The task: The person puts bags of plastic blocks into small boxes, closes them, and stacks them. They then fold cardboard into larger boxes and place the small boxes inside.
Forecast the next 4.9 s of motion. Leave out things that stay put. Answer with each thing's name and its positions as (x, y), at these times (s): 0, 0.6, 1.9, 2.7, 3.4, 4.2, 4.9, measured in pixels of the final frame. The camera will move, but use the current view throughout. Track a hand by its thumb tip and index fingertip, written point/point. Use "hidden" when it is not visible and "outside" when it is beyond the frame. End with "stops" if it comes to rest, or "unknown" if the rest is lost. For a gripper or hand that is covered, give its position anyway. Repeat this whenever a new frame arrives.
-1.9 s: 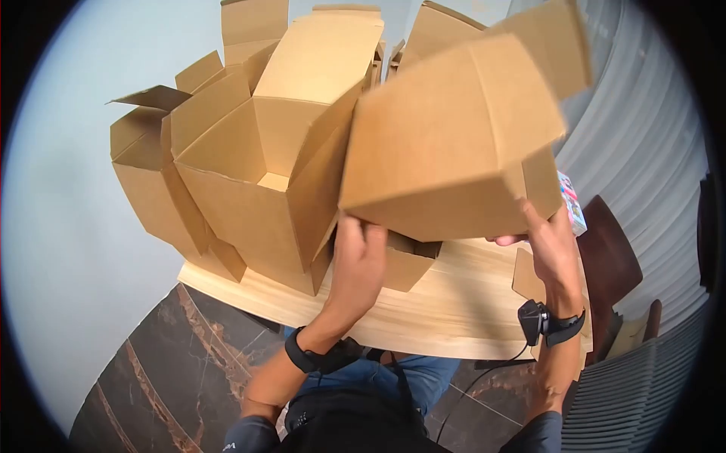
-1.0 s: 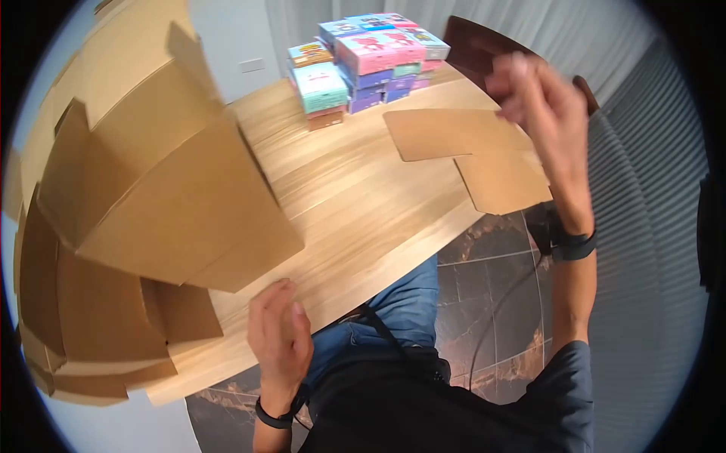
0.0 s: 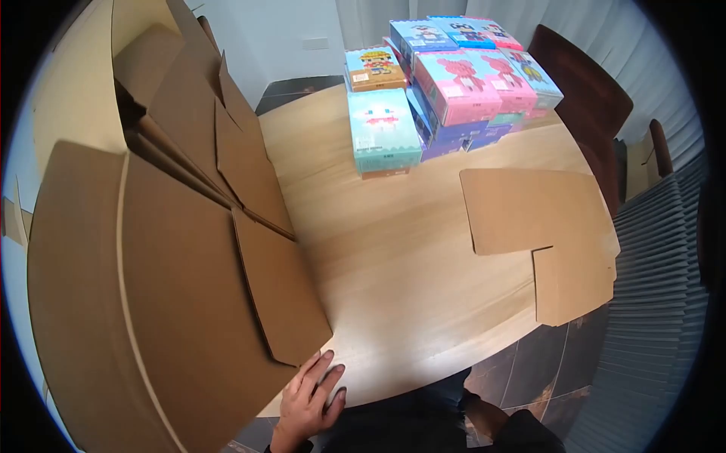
brown cardboard box: (544, 226) (544, 226) (528, 316) (506, 312) (510, 322) (475, 321) (639, 329)
left hand: (340, 391)/(341, 369) (360, 393)/(364, 376) (434, 394)/(438, 333) (469, 429)/(573, 353) (477, 403)/(454, 395) (492, 367)/(478, 274) outside
right hand: (419, 373)/(420, 382) (597, 310)/(586, 302) (660, 383)/(659, 342) (606, 386)/(592, 382) (638, 360)/(598, 356) (519, 330)/(535, 311) (633, 359)/(633, 321)

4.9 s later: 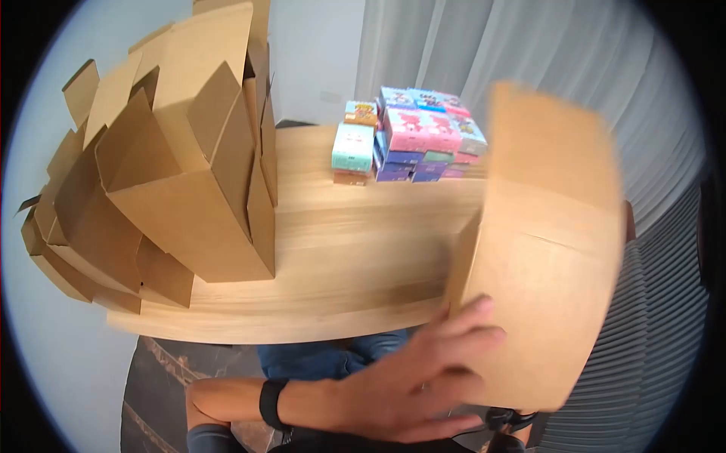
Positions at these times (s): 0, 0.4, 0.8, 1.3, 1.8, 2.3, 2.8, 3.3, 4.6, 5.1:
brown cardboard box: (533, 272) (392, 238) (386, 229) (326, 235) (316, 232) (323, 236) (322, 235) (322, 235) (336, 235) (335, 244)
small grey and blue toy box: (467, 133) (467, 133) (467, 133) (467, 133) (467, 133) (467, 133) (467, 133) (507, 153) (347, 250) (326, 258)
small pink toy box: (466, 157) (466, 157) (466, 157) (466, 157) (466, 157) (466, 157) (466, 157) (487, 156) hidden (362, 273)
left hand: (463, 402)/(479, 371) (309, 240)/(284, 202) (389, 284)/(366, 230) (291, 273)/(250, 242) (284, 270)/(242, 238) (286, 283)/(239, 254) (363, 340)/(374, 329) (346, 374)/(288, 369) (313, 289)/(261, 260) (333, 293)/(327, 268)
right hand: (551, 326)/(545, 300) (394, 364)/(408, 343) (439, 249)/(443, 222) (428, 190)/(428, 183) (351, 143)/(352, 137) (326, 154)/(328, 152) (488, 130)/(487, 151) (519, 171)/(509, 167) (329, 238)/(353, 201) (317, 261)/(341, 235)

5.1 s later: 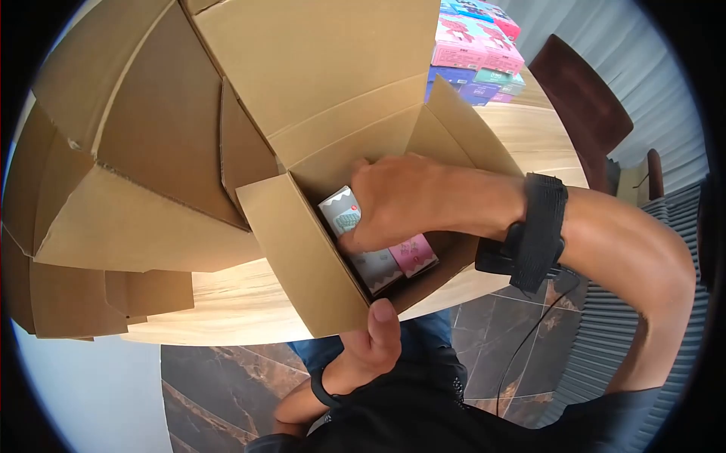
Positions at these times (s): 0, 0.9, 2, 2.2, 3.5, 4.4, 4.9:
brown cardboard box: (369, 210) (378, 184) (364, 175) (364, 176) (387, 168) (383, 161) (382, 168)
small grey and blue toy box: (361, 240) (344, 202) (358, 212) (354, 201) (395, 188) (358, 187) (366, 191)
small pink toy box: (413, 251) (381, 183) (356, 151) (365, 141) (385, 142) (333, 151) (341, 163)
left hand: (379, 300)/(364, 258) (394, 285)/(372, 248) (383, 266)/(380, 231) (381, 263)/(383, 236) (381, 250)/(382, 253) (366, 242)/(367, 239) (366, 248)/(368, 263)
right hand: (346, 244)/(375, 192) (345, 225)/(372, 178) (386, 244)/(361, 173) (385, 233)/(354, 160) (415, 207)/(402, 134) (380, 194)/(352, 139) (390, 196)/(350, 149)

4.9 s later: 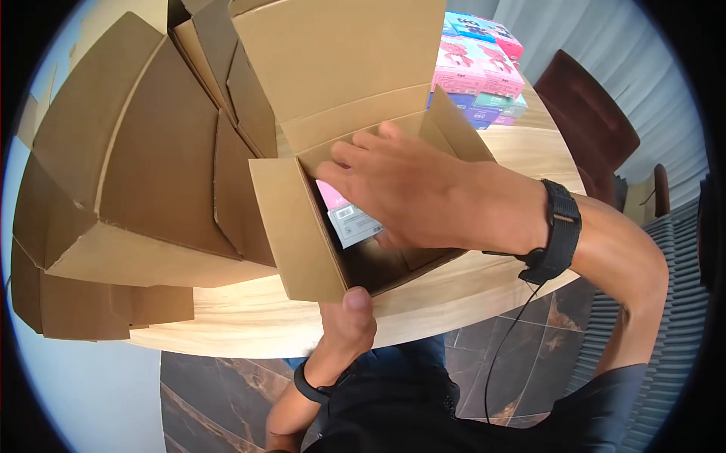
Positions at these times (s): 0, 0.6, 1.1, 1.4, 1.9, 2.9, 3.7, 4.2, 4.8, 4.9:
brown cardboard box: (374, 198) (383, 193) (389, 189) (386, 180) (384, 174) (414, 172) (391, 182) (371, 189) (389, 220) (391, 214)
small grey and blue toy box: (354, 224) (384, 207) (365, 207) (373, 194) (366, 198) (383, 190) (352, 218) (345, 211) (357, 210) (357, 211)
small pink toy box: (332, 195) (362, 180) (351, 179) (365, 165) (352, 169) (393, 161) (383, 197) (380, 208) (385, 199) (385, 201)
left hand: (350, 281)/(356, 291) (362, 278)/(357, 297) (357, 267)/(358, 269) (359, 262)/(358, 273) (357, 250)/(357, 260) (409, 260)/(363, 216) (319, 270)/(343, 234) (387, 292)/(375, 271) (374, 315)/(373, 299) (373, 313)/(372, 298)
right hand: (379, 228)/(340, 183) (423, 203)/(395, 162) (398, 225)/(371, 165) (408, 206)/(392, 146) (382, 219)/(372, 163) (394, 228)/(413, 164) (368, 235)/(380, 192) (381, 205)/(390, 197) (399, 247)/(383, 155) (388, 251)/(389, 156)

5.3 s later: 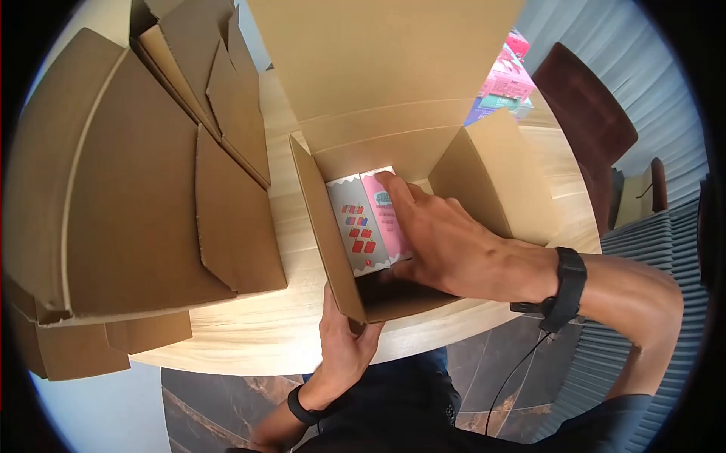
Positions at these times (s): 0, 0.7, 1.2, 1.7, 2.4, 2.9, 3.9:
brown cardboard box: (397, 210) (424, 207) (420, 222) (428, 220) (421, 189) (403, 172) (384, 207)
small grey and blue toy box: (356, 224) (359, 209) (369, 208) (400, 228) (373, 195) (360, 174) (360, 268)
small pink toy box: (387, 213) (391, 201) (397, 177) (466, 234) (419, 205) (388, 175) (402, 257)
left hand: (380, 312)/(363, 279) (360, 266)/(371, 246) (372, 282)/(386, 247) (382, 269)/(369, 219) (413, 273)/(354, 203) (391, 268)/(347, 207) (396, 342)/(353, 316)
right hand: (391, 275)/(388, 181) (363, 263)/(416, 181) (368, 265)/(412, 175) (379, 199)/(422, 182) (361, 164)/(382, 170) (408, 206)/(365, 132) (393, 237)/(354, 219)

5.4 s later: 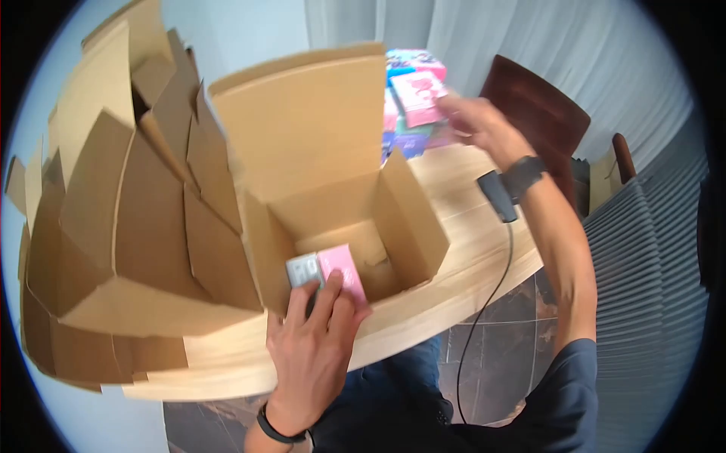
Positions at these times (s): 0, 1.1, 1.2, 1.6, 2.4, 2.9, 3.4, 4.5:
brown cardboard box: (335, 232) (343, 228) (345, 226) (341, 220) (344, 232) (348, 223) stops
small pink toy box: (340, 272) (330, 265) (333, 267) (329, 265) (327, 263) (327, 261) (328, 262) (328, 252)
small pink bear toy box: (420, 97) (375, 274) (374, 265) (369, 262) (361, 262) (355, 255) (357, 261) (359, 248)
small pink bear toy box: (389, 110) hidden hidden hidden (444, 60) (380, 232) (356, 205) (387, 240)
left hand: (361, 316)/(341, 306) (376, 312)/(361, 287) (379, 310)/(363, 292) (380, 306)/(367, 287) (373, 301)/(365, 278) (370, 304)/(358, 279) (369, 303)/(355, 286) (378, 305)/(369, 277)
right hand: (436, 101)/(438, 104) (369, 239)/(348, 218) (375, 168)/(374, 149) (387, 95)/(405, 72) (449, 98)/(456, 51) (438, 269)/(399, 232) (399, 212)/(384, 190) (428, 237)/(429, 193)

